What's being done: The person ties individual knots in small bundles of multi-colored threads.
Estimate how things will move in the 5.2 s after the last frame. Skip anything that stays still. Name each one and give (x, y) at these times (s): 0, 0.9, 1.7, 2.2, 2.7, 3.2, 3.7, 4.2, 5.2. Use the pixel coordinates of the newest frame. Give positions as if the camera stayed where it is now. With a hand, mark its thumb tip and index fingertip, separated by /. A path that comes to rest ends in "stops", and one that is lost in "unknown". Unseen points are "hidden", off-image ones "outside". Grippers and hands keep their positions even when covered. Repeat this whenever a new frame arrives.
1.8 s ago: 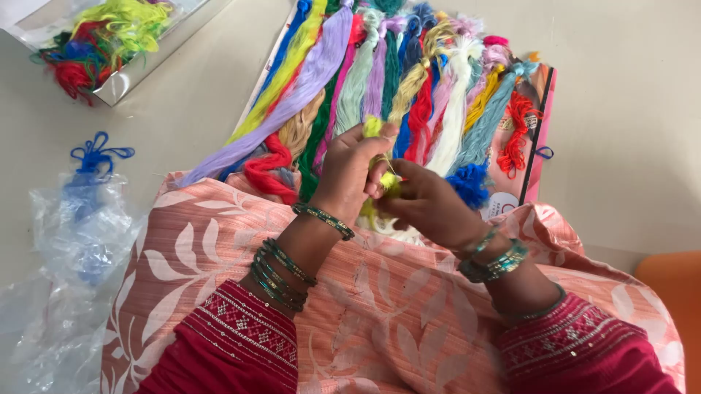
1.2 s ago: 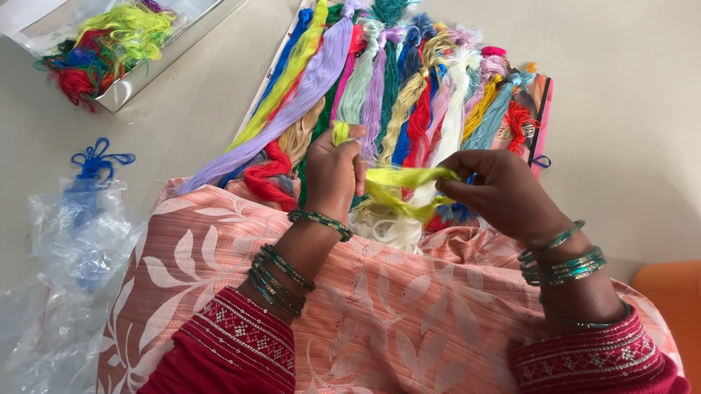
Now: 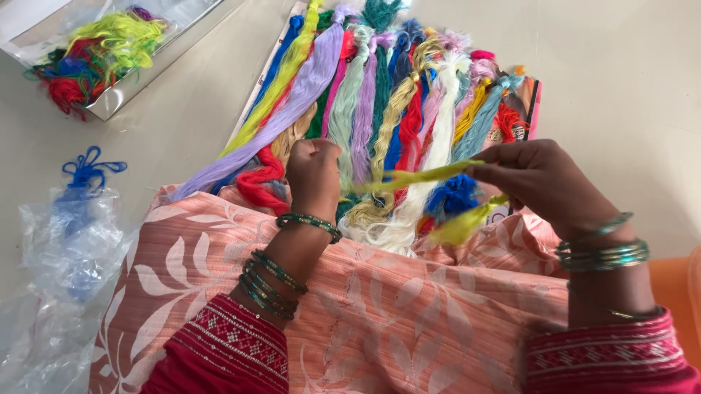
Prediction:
lime-yellow thread skein: (444, 172) (491, 134) (419, 175) (411, 187) (420, 174) (428, 167) (409, 188) (408, 195) (412, 215)
left hand: (334, 145)/(330, 144) (402, 186)/(398, 193) (421, 194)/(423, 185) (422, 199)/(425, 153) (408, 175)/(413, 175) (401, 175)/(401, 170) (415, 193)/(410, 189) (418, 200)/(409, 195) (423, 219)/(411, 214)
right hand: (480, 168)/(471, 168) (549, 114)/(549, 106) (427, 168)/(421, 155) (418, 180)/(404, 168) (433, 179)/(424, 153) (468, 165)/(466, 149) (437, 185)/(430, 163) (426, 189)/(414, 170) (417, 205)/(403, 190)

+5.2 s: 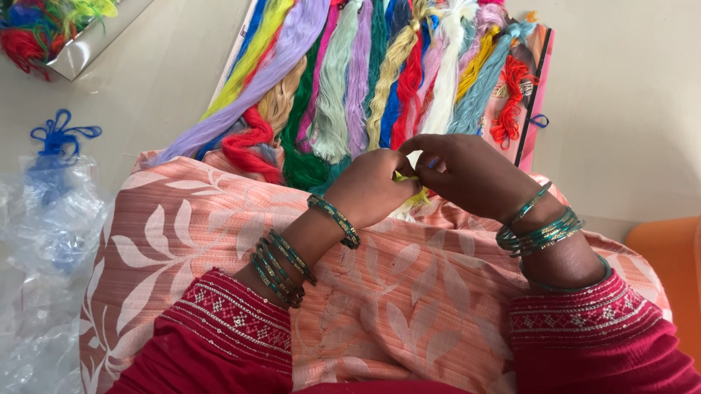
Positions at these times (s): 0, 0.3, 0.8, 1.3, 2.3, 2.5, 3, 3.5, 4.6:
lime-yellow thread skein: (410, 181) (411, 191) (412, 191) (413, 189) (415, 187) (418, 191) (417, 191) (397, 183) (482, 101)
left hand: (422, 184)/(409, 179) (419, 180)/(410, 178) (418, 183)/(408, 181) (410, 182)/(406, 180) (413, 178)/(406, 174) (413, 183)/(404, 182) (414, 188)/(406, 187) (401, 137)/(409, 142) (400, 149)/(396, 146)
right hand: (415, 169)/(400, 153) (409, 156)/(398, 141) (406, 145)/(398, 133) (423, 120)/(415, 109) (407, 143)/(398, 133) (405, 158)/(390, 146) (408, 160)/(389, 148) (448, 107)/(439, 103) (593, 58)/(577, 50)

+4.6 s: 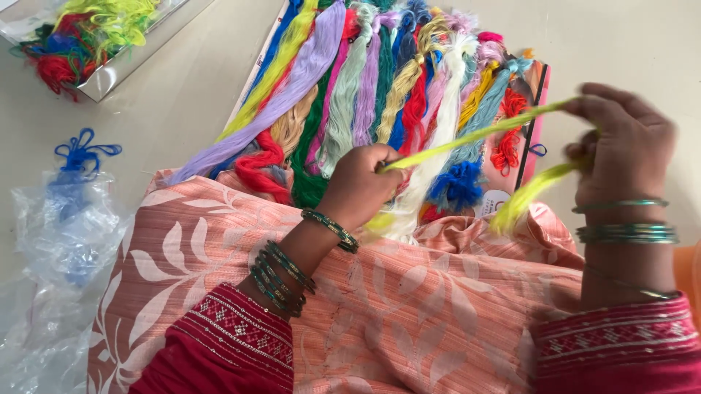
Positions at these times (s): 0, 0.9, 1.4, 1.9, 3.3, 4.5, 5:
lime-yellow thread skein: (482, 132) (422, 162) (433, 156) (427, 167) (409, 171) (407, 186) (412, 182)
left hand: (404, 174)/(400, 171) (408, 172)/(420, 173) (417, 164)/(426, 166) (419, 170)/(423, 179) (414, 175)/(416, 188) (419, 201)/(411, 200) (424, 191)/(422, 185)
right hand: (584, 97)/(569, 89) (448, 153)/(432, 152) (451, 151)/(434, 141) (444, 155)/(429, 154) (420, 172)/(413, 167) (414, 179)/(403, 170) (416, 170)/(408, 167)

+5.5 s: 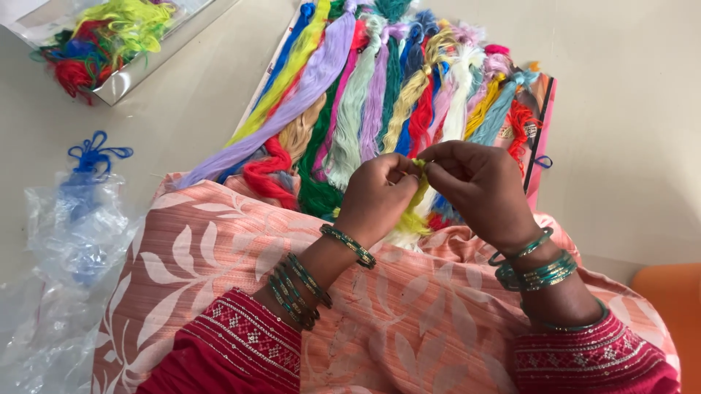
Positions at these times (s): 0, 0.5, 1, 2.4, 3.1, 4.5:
lime-yellow thread skein: (419, 184) (413, 182) (413, 181) (413, 183) (414, 191) (404, 183)
left hand: (416, 176)/(416, 175) (410, 170)/(416, 177) (409, 171)/(412, 184) (413, 180)/(406, 180) (415, 182)/(422, 189) (398, 168)/(401, 181)
right hand: (429, 167)/(424, 158) (420, 177)/(418, 162) (422, 181)/(420, 168) (422, 181)/(427, 174) (422, 181)/(425, 174) (428, 168)/(431, 165)

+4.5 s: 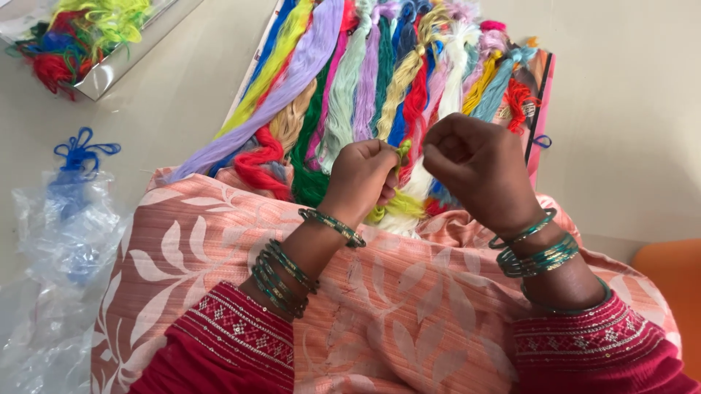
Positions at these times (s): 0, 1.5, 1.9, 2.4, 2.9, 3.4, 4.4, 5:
lime-yellow thread skein: (401, 170) (413, 165) (412, 168) (406, 193) (407, 199) (408, 201) (408, 213) (403, 210)
left hand: (394, 154)/(397, 168) (411, 162)/(412, 161) (407, 148)/(401, 146) (409, 152)/(400, 151) (407, 159)/(400, 156) (408, 167)/(400, 164) (408, 174)/(407, 170) (403, 154)/(404, 159)
right hand: (424, 153)/(427, 150) (421, 161)/(422, 155) (420, 162)/(420, 152) (412, 162)/(415, 153) (409, 169)/(419, 164) (411, 176)/(417, 172) (412, 176)/(415, 171) (444, 152)/(446, 156)

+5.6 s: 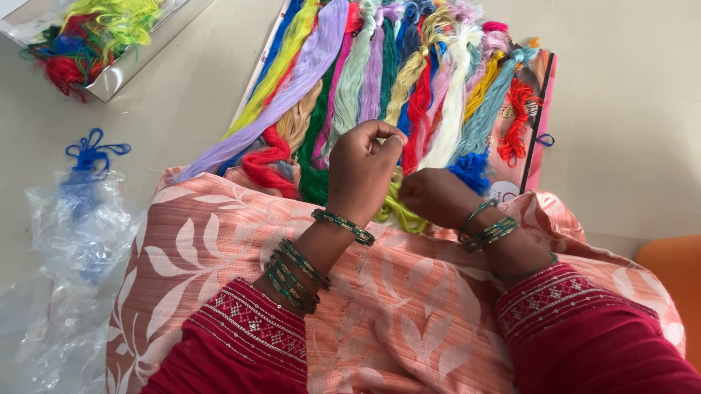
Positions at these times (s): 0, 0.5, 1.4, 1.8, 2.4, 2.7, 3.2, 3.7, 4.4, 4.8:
lime-yellow thread skein: (396, 201) (405, 181) (461, 147) (463, 162) (416, 147) (434, 143) (428, 144) (412, 143) (417, 153) (417, 160)
left hand: (397, 137)/(401, 141) (392, 147)/(398, 146) (366, 117)/(372, 140) (376, 121)/(382, 141) (351, 113)/(361, 132) (420, 158)/(413, 119) (416, 151)/(421, 160) (408, 148)/(405, 138) (413, 162)/(404, 164) (415, 166)/(409, 166)
right hand: (409, 200)/(410, 200) (425, 159)/(428, 164) (504, 129)/(487, 158) (527, 130)/(522, 136) (443, 165)/(432, 166) (455, 142)/(438, 156) (444, 142)/(437, 162) (418, 147)/(423, 140) (423, 153)/(429, 149) (425, 155)/(433, 154)

